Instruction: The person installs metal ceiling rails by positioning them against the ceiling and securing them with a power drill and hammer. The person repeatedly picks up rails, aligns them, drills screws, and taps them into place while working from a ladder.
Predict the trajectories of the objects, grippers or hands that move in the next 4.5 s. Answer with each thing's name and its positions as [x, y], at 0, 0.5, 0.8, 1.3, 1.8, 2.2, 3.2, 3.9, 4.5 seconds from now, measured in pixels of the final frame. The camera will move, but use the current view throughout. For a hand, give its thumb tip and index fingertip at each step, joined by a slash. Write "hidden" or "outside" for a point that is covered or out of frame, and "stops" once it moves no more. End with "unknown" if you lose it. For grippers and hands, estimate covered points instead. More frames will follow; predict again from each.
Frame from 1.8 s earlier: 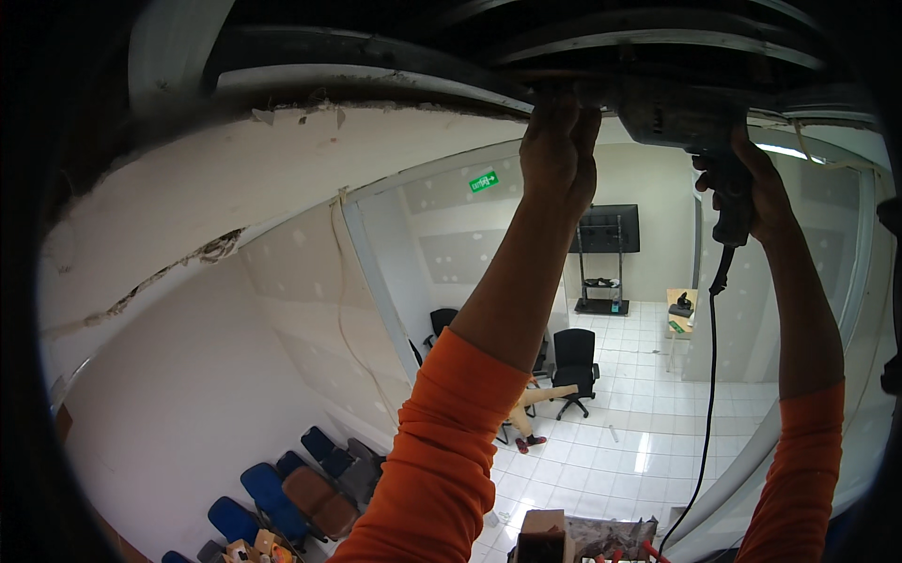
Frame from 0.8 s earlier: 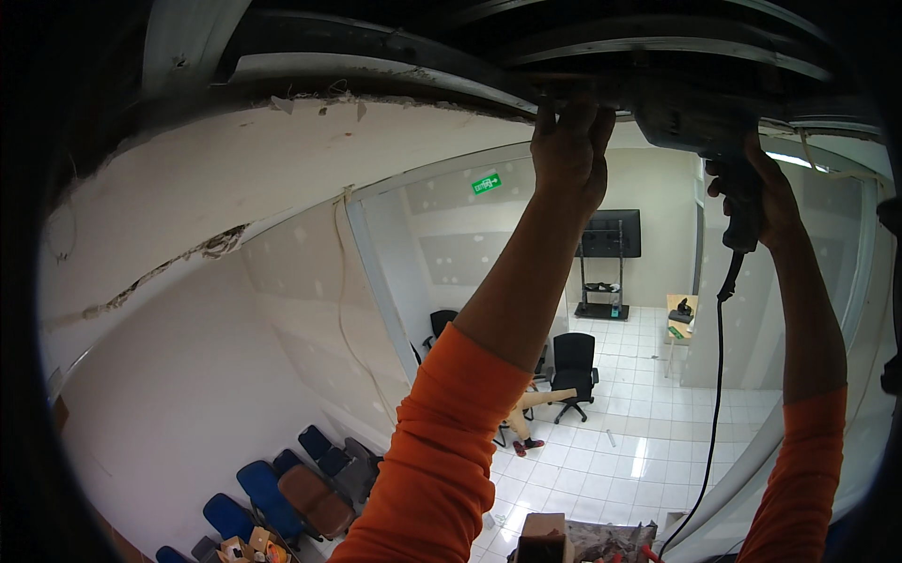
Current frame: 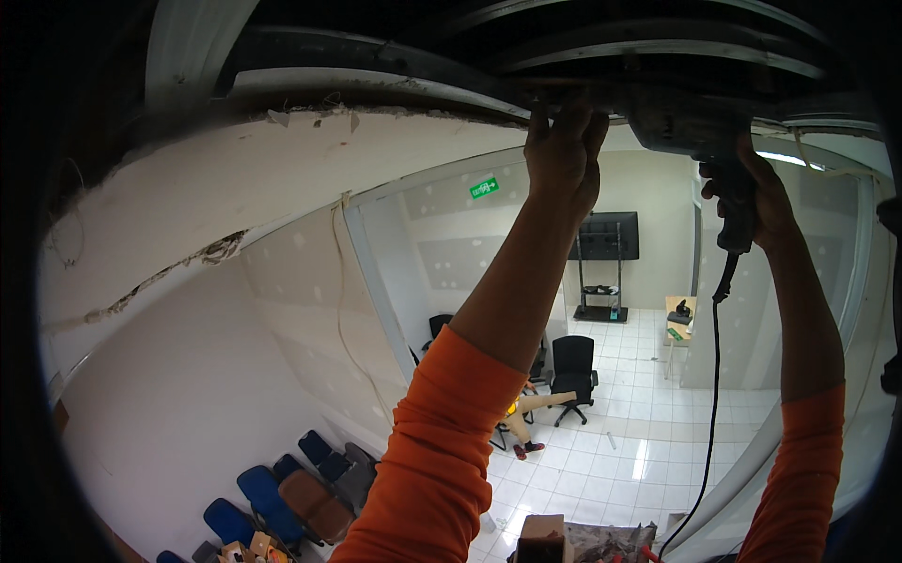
left hand: [584, 105]/[543, 90] [583, 105]/[545, 90] [584, 109]/[544, 93] [583, 109]/[545, 93] [581, 107]/[546, 90] [581, 107]/[542, 92] [580, 108]/[538, 92] [576, 112]/[536, 97] [615, 89]/[593, 76]

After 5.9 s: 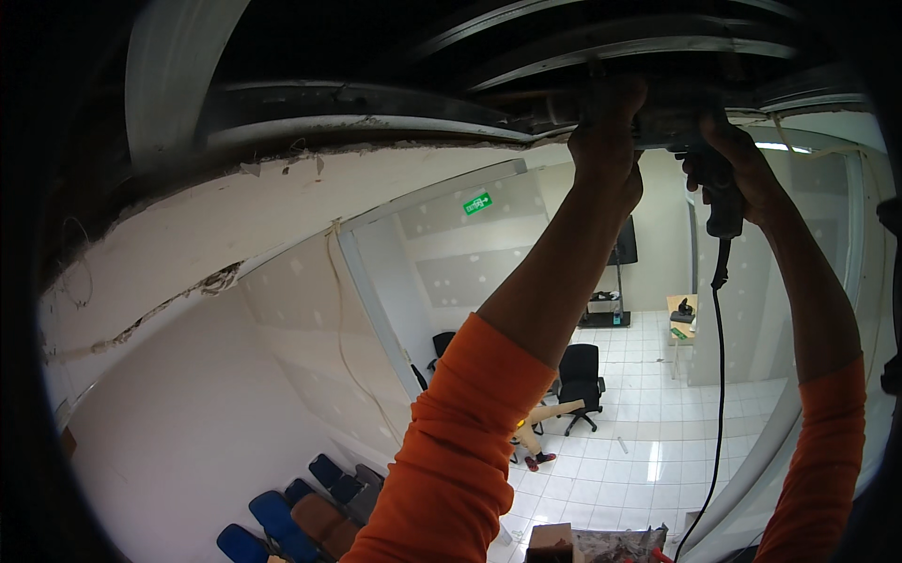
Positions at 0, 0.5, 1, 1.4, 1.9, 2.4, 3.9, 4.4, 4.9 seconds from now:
corded power drill: [668, 122] [666, 122] [665, 120] [670, 123] [669, 123] [664, 119] outside outside outside
left hand: [639, 89]/[621, 78] [643, 91]/[620, 80] [641, 116]/[623, 115] [318, 23]/outside unknown
right hand: [704, 122]/[689, 136] [705, 124]/[688, 136] [704, 124]/[685, 133] [703, 124]/[682, 134] [693, 124]/[684, 137] [696, 127]/[679, 131] outside/[737, 534] outside outside

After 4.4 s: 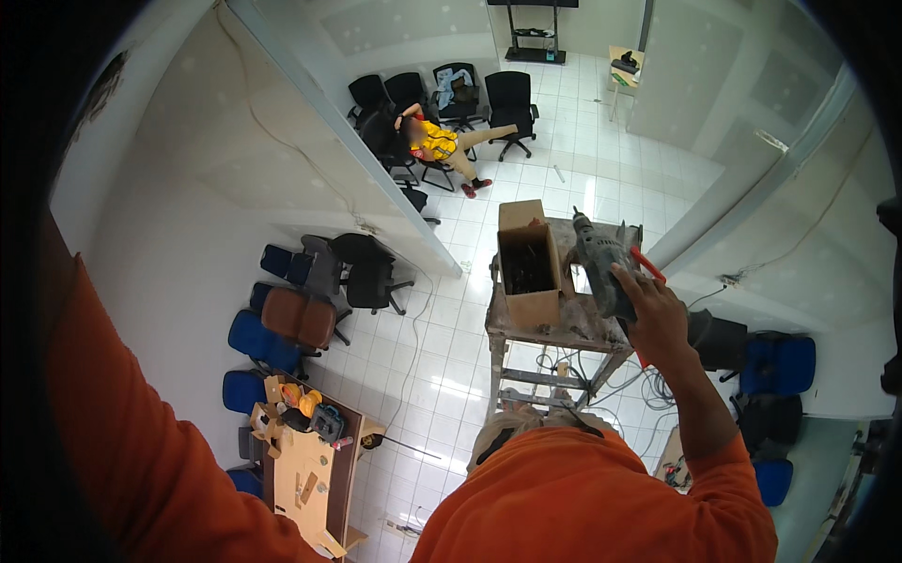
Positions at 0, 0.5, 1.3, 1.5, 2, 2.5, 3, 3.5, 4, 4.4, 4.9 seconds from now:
corded power drill: [607, 270] [596, 291] [602, 308] [612, 306] [618, 335] [618, 335] [618, 335] hidden hidden hidden hidden
right hand: [635, 309]/[616, 265] [587, 339]/[578, 294] [582, 349]/[586, 280] [588, 337]/[589, 270] unknown

